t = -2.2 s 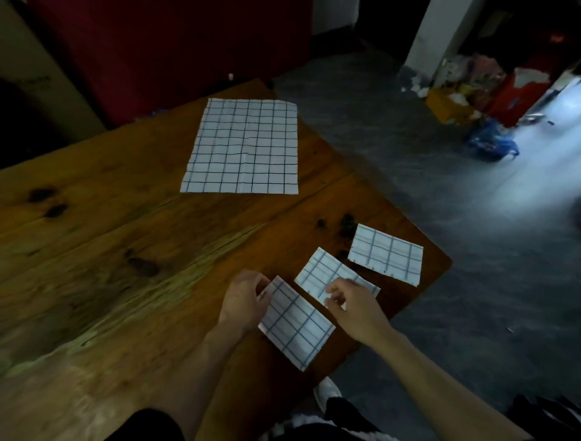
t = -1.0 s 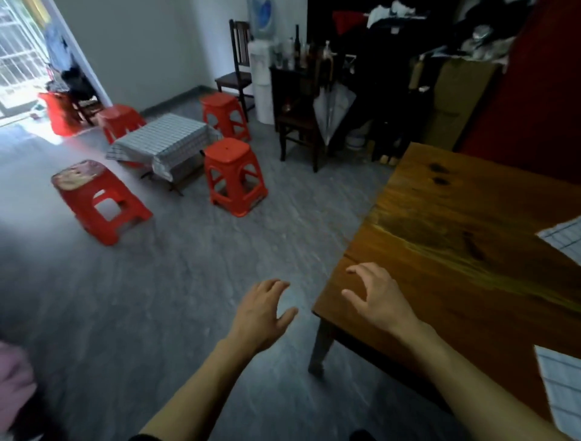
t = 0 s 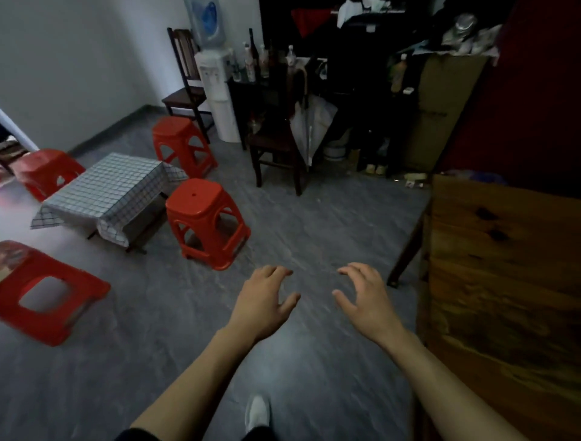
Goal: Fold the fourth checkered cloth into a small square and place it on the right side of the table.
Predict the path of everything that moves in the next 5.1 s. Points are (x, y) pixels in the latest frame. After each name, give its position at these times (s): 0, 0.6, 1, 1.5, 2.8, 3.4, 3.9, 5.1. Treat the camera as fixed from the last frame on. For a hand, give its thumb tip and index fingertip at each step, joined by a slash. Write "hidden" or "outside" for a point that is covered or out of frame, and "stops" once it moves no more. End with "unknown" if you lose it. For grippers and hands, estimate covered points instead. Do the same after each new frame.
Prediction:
left hand: (300, 292)/(291, 272) (323, 172)/(323, 163) (359, 145)/(360, 138) (416, 108)/(419, 104) (573, 82)/outside outside outside outside
right hand: (335, 293)/(341, 274) (357, 183)/(366, 173) (384, 153)/(393, 148) (439, 120)/(449, 118) outside outside outside outside

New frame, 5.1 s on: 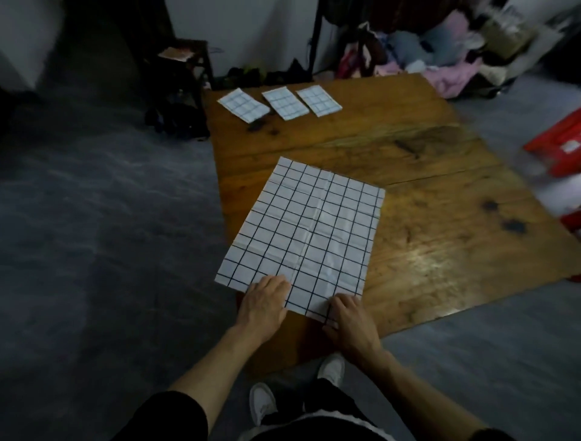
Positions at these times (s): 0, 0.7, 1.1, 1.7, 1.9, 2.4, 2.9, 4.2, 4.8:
white checkered cloth: (309, 235) (309, 233) (314, 224) (324, 237) (333, 245) (372, 276) (385, 275) (363, 257) (359, 260)
left hand: (288, 305)/(291, 276) (292, 302)/(291, 291) (284, 292)/(287, 289) (275, 286)/(277, 285) (282, 291)/(284, 288) (319, 322)/(323, 326) (340, 273)/(341, 275) (360, 284)/(357, 266) (335, 308)/(340, 296)
right hand: (324, 329)/(328, 304) (337, 308)/(337, 309) (347, 289)/(349, 284) (365, 298)/(363, 298) (381, 308)/(378, 307) (425, 320)/(420, 321) (447, 267)/(441, 266) (375, 308)/(370, 272) (360, 307)/(352, 296)

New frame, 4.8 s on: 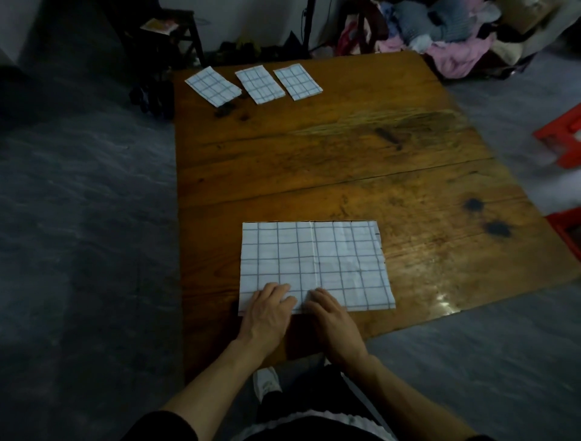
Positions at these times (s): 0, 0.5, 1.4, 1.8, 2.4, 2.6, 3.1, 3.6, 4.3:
white checkered cloth: (314, 266) (313, 265) (318, 265) (318, 265) (325, 260) (329, 253) (345, 253) (335, 237) (301, 226)
left hand: (286, 315)/(293, 302) (275, 312)/(279, 306) (295, 306)/(298, 292) (282, 305)/(287, 299) (306, 294)/(305, 285) (326, 283)/(323, 280) (284, 266)/(285, 260) (278, 237)/(280, 235) (239, 202)/(235, 192)
right hand: (306, 319)/(302, 305) (345, 312)/(342, 300) (395, 311)/(380, 297) (350, 314)/(346, 298) (324, 317)/(330, 282) (323, 291)/(319, 286) (361, 271)/(352, 263) (384, 234)/(375, 229) (376, 222)/(371, 206)

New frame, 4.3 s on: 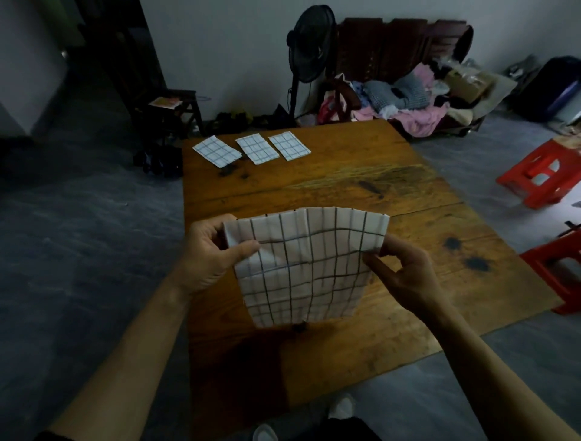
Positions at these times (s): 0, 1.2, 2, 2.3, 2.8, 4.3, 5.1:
white checkered cloth: (307, 264) (306, 292) (307, 294) (303, 296) (304, 297) (310, 292) (296, 287)
left hand: (256, 246)/(253, 237) (280, 315)/(275, 297) (304, 284)/(296, 258) (303, 293)/(295, 265) (284, 294)/(272, 268) (296, 267)/(299, 259) (275, 271)/(274, 273)
right hand: (369, 258)/(363, 245) (350, 278)/(342, 274) (318, 285)/(319, 259) (302, 293)/(302, 263) (319, 287)/(320, 260) (316, 259)/(315, 255) (325, 263)/(325, 265)

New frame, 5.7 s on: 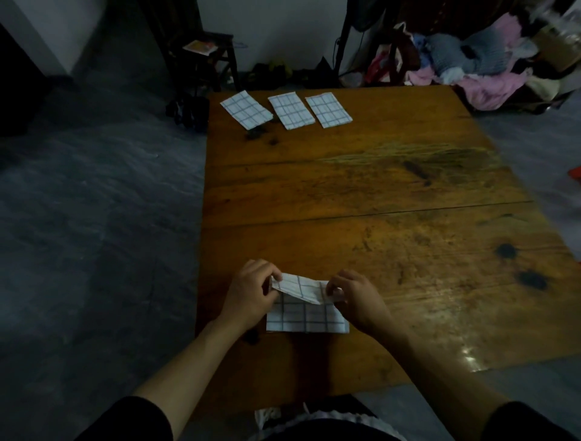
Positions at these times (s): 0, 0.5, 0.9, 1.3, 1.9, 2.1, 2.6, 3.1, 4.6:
left hand: (279, 290)/(281, 280) (283, 291)/(280, 276) (278, 263)/(278, 268) (271, 254)/(286, 273) (267, 257)/(284, 277) (264, 263)/(274, 282) (300, 308)/(304, 276) (293, 302)/(283, 274) (294, 293)/(295, 270)
right hand: (334, 300)/(328, 294) (317, 309)/(317, 286) (318, 305)/(320, 280) (319, 308)/(321, 281) (320, 310)/(320, 284) (320, 311)/(320, 286) (311, 320)/(313, 281) (334, 320)/(337, 284) (320, 293)/(321, 282)

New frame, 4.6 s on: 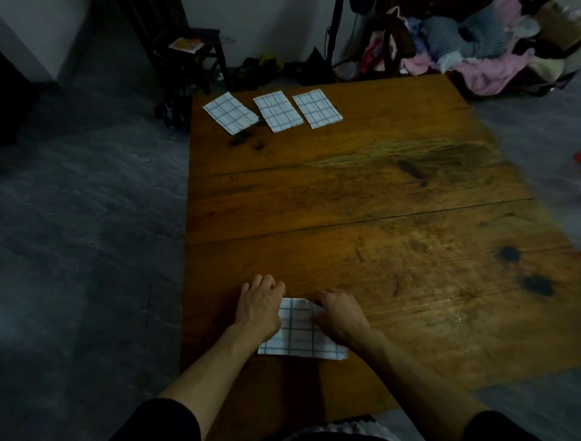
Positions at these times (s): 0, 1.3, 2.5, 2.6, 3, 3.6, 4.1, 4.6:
white checkered cloth: (302, 328) (358, 363) outside outside outside (35, 111) (63, 47) (159, 9)
left hand: (283, 313)/(284, 287) (314, 341)/(316, 336) outside outside outside (15, 104)/(7, 102) (54, 35)/(45, 30) outside
right hand: (310, 312)/(311, 299) (400, 360)/(397, 362) (0, 371)/(0, 369) outside (10, 215)/(14, 218) (63, 105)/(56, 101) (85, 44)/(79, 41) (180, 14)/(177, 9)

